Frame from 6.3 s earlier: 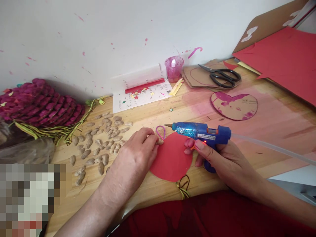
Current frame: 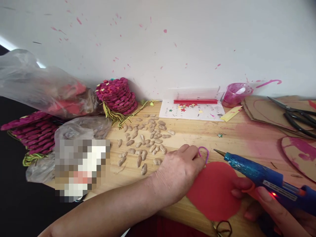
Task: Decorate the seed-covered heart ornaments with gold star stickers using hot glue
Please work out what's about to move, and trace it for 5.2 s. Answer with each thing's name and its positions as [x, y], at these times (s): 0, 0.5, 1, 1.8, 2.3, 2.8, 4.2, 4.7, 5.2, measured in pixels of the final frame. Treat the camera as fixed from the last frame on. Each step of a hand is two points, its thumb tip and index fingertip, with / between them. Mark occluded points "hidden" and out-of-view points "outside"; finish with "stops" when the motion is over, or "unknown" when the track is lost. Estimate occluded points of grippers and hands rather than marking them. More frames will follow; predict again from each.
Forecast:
left hand: [197, 167]/[201, 165] [198, 166]/[198, 166] [199, 160]/[201, 160] [184, 160]/[187, 160] [155, 125]/[161, 124] [160, 125]/[162, 126] [161, 127]/[163, 128] [161, 127]/[163, 128] [175, 128]/[172, 128]

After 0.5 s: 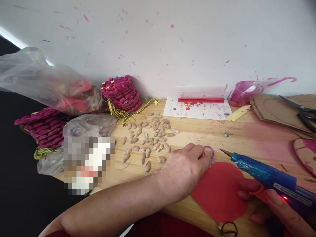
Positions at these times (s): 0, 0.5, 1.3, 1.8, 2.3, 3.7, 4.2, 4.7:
left hand: [202, 166]/[203, 165] [204, 160]/[206, 159] [188, 159]/[192, 159] [159, 123]/[165, 122] [164, 123]/[166, 124] [165, 126]/[167, 126] [166, 125]/[167, 127] [181, 127]/[177, 127]

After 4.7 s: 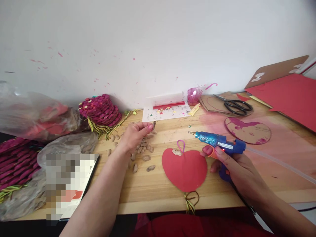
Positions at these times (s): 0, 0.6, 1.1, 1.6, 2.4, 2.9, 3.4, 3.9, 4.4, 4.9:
blue hot glue gun: [220, 143] [217, 150] [211, 163] [211, 164] [210, 164] [211, 163] [212, 163] [211, 162] [214, 156] [213, 152]
brownish peanut shell: [154, 125] [169, 135] [175, 140] [175, 140] [175, 140] [175, 140] [175, 139] [175, 139] [173, 137] [174, 140]
left hand: [155, 126]/[153, 128] [170, 137]/[167, 141] [175, 142]/[171, 146] [176, 142]/[172, 146] [176, 143]/[172, 146] [176, 142]/[173, 146] [176, 143]/[172, 145] [175, 143]/[172, 146] [173, 141]/[170, 143] [174, 143]/[171, 146]
right hand: [213, 146]/[207, 153] [212, 157]/[206, 166] [205, 172]/[202, 178] [205, 174]/[203, 181] [205, 171]/[205, 183] [205, 171]/[205, 184] [205, 171]/[204, 183] [205, 170]/[204, 182] [207, 165]/[206, 180] [207, 160]/[204, 169]

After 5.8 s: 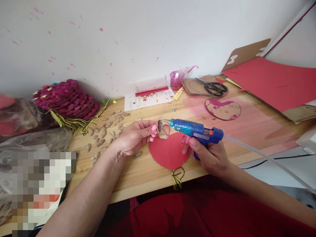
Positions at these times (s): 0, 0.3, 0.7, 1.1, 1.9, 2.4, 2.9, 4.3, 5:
blue hot glue gun: [196, 130] [195, 130] [195, 131] [195, 131] [192, 129] [210, 123] [209, 118] [207, 120] [206, 119]
brownish peanut shell: [160, 126] [160, 126] [160, 125] [159, 125] [154, 119] [164, 129] [177, 135] [176, 134] [174, 134]
left hand: [160, 127]/[158, 131] [160, 127]/[158, 131] [160, 127]/[158, 130] [159, 126]/[158, 129] [154, 122]/[152, 126] [165, 129]/[163, 127] [174, 138]/[174, 138] [174, 136]/[174, 134] [171, 137]/[172, 131]
right hand: [189, 139]/[188, 149] [188, 139]/[186, 148] [188, 140]/[187, 149] [188, 140]/[187, 149] [187, 139]/[186, 147] [206, 127]/[198, 133] [202, 123]/[197, 131] [200, 125]/[196, 131] [199, 124]/[195, 131]

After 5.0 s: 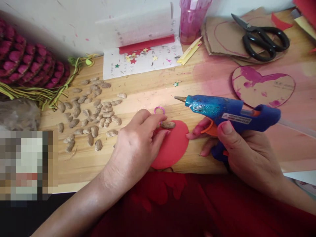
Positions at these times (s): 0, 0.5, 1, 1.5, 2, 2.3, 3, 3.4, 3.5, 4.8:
left hand: [163, 128]/[166, 119] [165, 125]/[167, 124] [166, 125]/[166, 127] [165, 126]/[167, 129] [165, 126]/[168, 130] [166, 125]/[168, 130] [166, 125]/[168, 128] [166, 124]/[168, 128] [165, 125]/[166, 128] [156, 147]/[171, 123]

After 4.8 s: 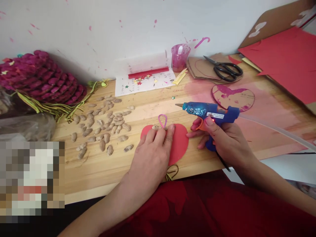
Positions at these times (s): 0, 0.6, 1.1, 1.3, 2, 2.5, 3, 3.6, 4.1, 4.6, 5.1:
blue hot glue gun: [211, 113] [210, 113] [210, 114] [210, 114] [214, 114] [214, 119] [217, 127] [217, 131] [209, 134] [206, 136] [203, 136]
left hand: [161, 148]/[173, 126] [160, 146]/[173, 127] [159, 143]/[172, 127] [159, 141]/[171, 126] [161, 140]/[170, 125] [162, 138]/[170, 128] [166, 135]/[169, 126] [167, 129]/[166, 126] [167, 127]/[164, 126] stops
right hand: [203, 116]/[197, 126] [201, 116]/[196, 126] [204, 117]/[197, 126] [206, 119]/[197, 126] [209, 119]/[199, 128] [209, 124]/[200, 132] [211, 133]/[204, 142] [210, 138]/[206, 148] [202, 142]/[207, 156] [199, 143]/[212, 160] [197, 145]/[210, 159]

